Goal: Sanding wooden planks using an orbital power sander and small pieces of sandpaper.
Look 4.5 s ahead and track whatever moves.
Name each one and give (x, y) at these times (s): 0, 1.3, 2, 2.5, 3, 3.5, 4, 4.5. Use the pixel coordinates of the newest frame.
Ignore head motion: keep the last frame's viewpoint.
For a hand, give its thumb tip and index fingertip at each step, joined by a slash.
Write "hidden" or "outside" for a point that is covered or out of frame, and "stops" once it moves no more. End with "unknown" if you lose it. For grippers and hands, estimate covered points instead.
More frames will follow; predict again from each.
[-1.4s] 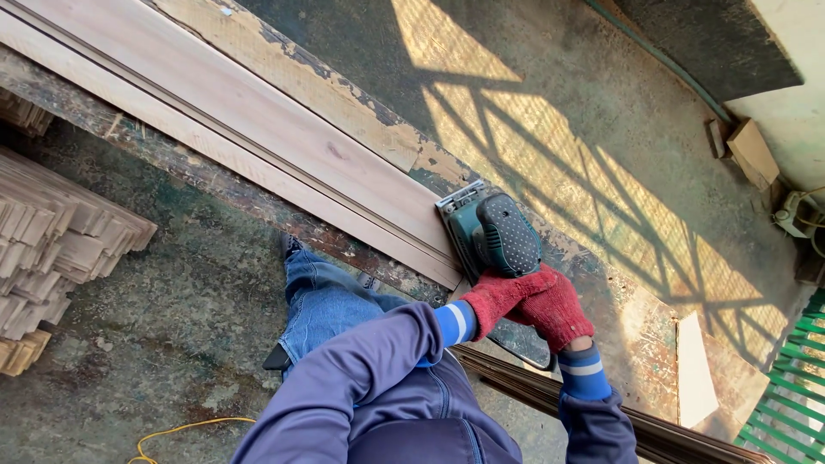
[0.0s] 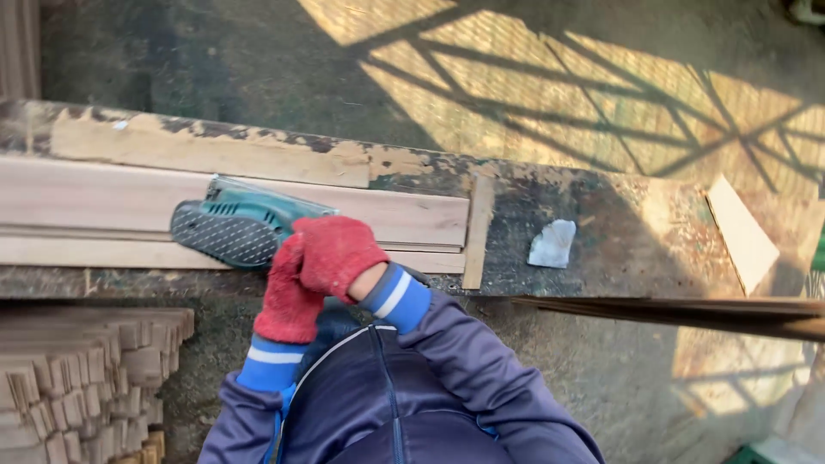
teal orbital power sander: (245, 226) (495, 214) (342, 208) (239, 233) (383, 197) (463, 195) (405, 202) (336, 199)
left hand: (291, 238)/(305, 232) (556, 239)/(547, 232) (407, 213)/(410, 210) (273, 236)/(292, 231) (453, 210)/(455, 207) (531, 203)/(525, 209) (488, 205)/(479, 208) (413, 208)/(410, 203)
right hand: (302, 248)/(311, 247) (540, 253)/(536, 241) (396, 227)/(391, 221) (372, 236)/(375, 228) (440, 217)/(437, 216) (516, 222)/(505, 219) (453, 231)/(450, 225) (378, 234)/(386, 225)

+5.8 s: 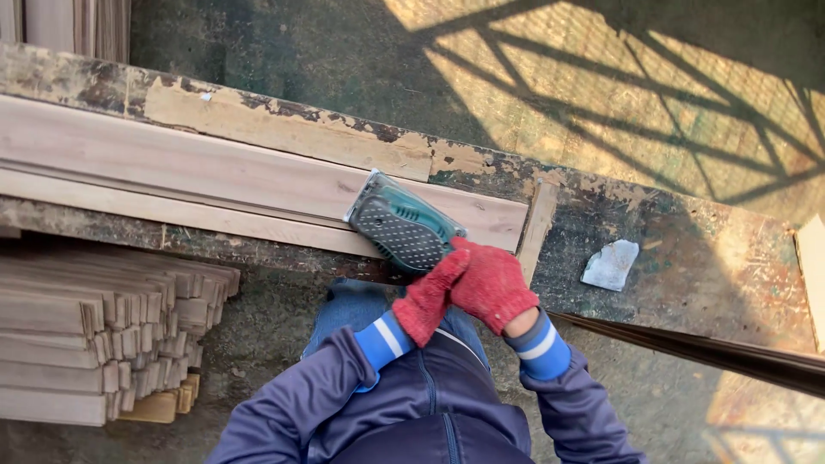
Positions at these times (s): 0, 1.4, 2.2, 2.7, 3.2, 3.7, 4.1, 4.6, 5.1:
teal orbital power sander: (402, 226) (425, 221) (249, 206) (110, 197) (29, 187) outside outside outside (84, 159)
left hand: (475, 251)/(464, 244) (479, 239)/(490, 243) (327, 197)/(346, 199) (149, 180)/(198, 180) (41, 168)/(117, 175) outside/(38, 165) outside outside/(36, 148) (126, 164)/(177, 168)
right hand: (452, 266)/(453, 248) (468, 277)/(471, 242) (244, 261)/(254, 251) (112, 246)/(127, 228) (23, 223)/(42, 202) outside outside outside (47, 198)/(81, 189)

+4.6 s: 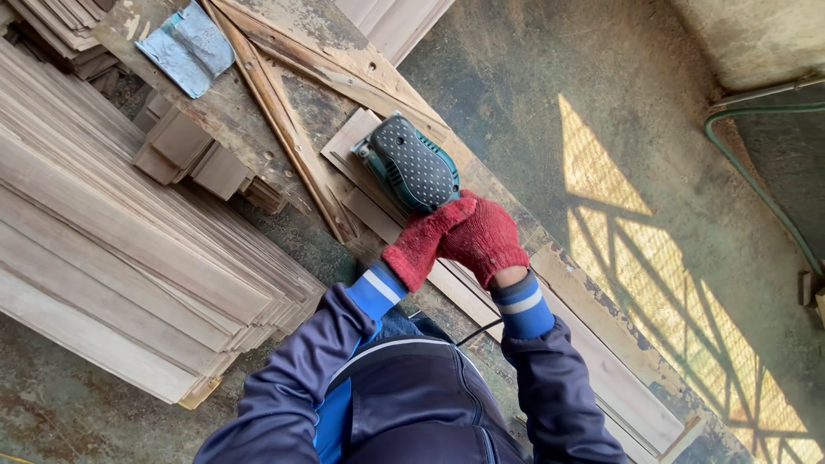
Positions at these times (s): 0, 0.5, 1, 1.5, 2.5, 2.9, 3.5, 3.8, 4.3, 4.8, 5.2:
teal orbital power sander: (412, 165) (510, 238) (597, 323) (633, 371) (634, 424) outside outside outside outside stops
left hand: (470, 197)/(459, 191) (561, 278)/(530, 261) (664, 386)/(623, 354) (698, 450)/(657, 412) outside/(633, 448) outside outside outside/(654, 457) outside/(668, 446) (645, 429)/(640, 410) (600, 348)/(629, 314)
right hand: (457, 233)/(459, 224) (557, 312)/(553, 299) (639, 395)/(627, 379) (657, 428)/(639, 418) outside outside outside outside outside outside outside

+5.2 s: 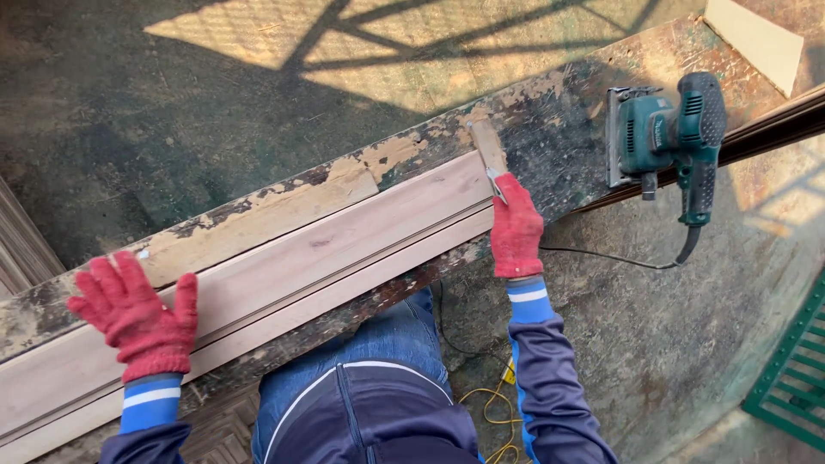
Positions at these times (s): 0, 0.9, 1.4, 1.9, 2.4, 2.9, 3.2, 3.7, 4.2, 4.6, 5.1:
small pale blue sandpaper piece: (496, 184) (241, 276) (260, 259) (283, 253) (253, 256) (268, 263) (396, 184) (437, 179) (455, 180) (465, 181) (465, 168)
left hand: (195, 281)/(130, 255) (187, 262)/(146, 228) (185, 262)/(145, 228) (183, 264)/(143, 230) (181, 264)/(139, 230) (179, 262)/(136, 228) (174, 264)/(130, 230) (175, 264)/(131, 230) (187, 267)/(143, 235) stops
right hand: (491, 204)/(493, 185) (277, 274)/(260, 256) (286, 267)/(276, 245) (305, 261)/(296, 242) (281, 259)/(274, 240) (293, 265)/(284, 245) (376, 208)/(382, 187) (422, 195)/(417, 193) (437, 201)/(441, 186) (446, 202)/(448, 190) (448, 177)/(445, 180)

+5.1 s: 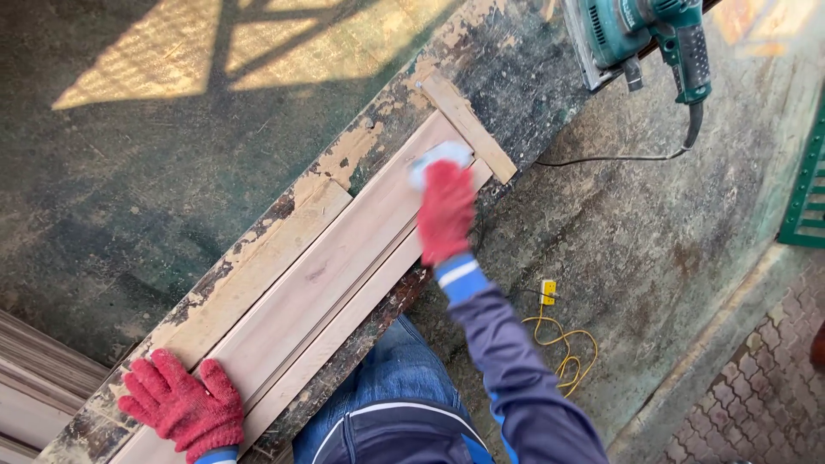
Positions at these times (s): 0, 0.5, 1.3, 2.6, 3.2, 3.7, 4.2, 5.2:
small pale blue sandpaper piece: (440, 161) (440, 130) (294, 317) (457, 133) (230, 387) (243, 359) (164, 430) (193, 335)
left hand: (213, 367)/(160, 356) (205, 370)/(148, 358) (209, 360)/(155, 349) (203, 363)/(148, 351) (221, 372)/(223, 356) (255, 366)/(260, 352) outside (61, 458)/outside
right hand: (424, 180)/(424, 181) (432, 157)/(425, 144) (320, 308)/(298, 295) (442, 159)/(439, 145) (251, 381)/(217, 400) (220, 360)/(226, 326) (145, 414)/(123, 406) (168, 322)/(166, 309)

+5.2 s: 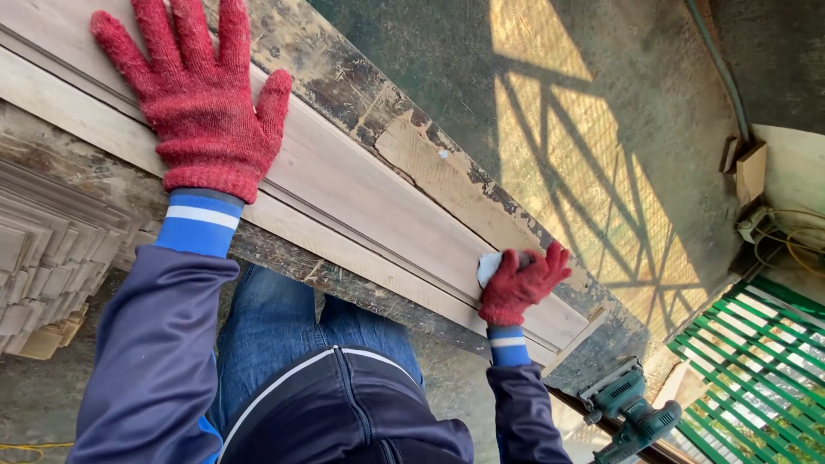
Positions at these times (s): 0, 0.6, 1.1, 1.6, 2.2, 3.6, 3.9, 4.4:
small pale blue sandpaper piece: (494, 268) (533, 278) (527, 313) (497, 299) (366, 214) (250, 94) (188, 39) (329, 135)
left hand: (286, 65)/outside (296, 63)/outside (278, 63)/(242, 22) unknown
right hand: (503, 239)/(518, 241) (544, 261)/(559, 264) (536, 286)/(554, 284) (502, 278)/(524, 266) (375, 186)/(414, 169) (288, 73)/(299, 11) (241, 34)/outside (354, 119)/(382, 83)

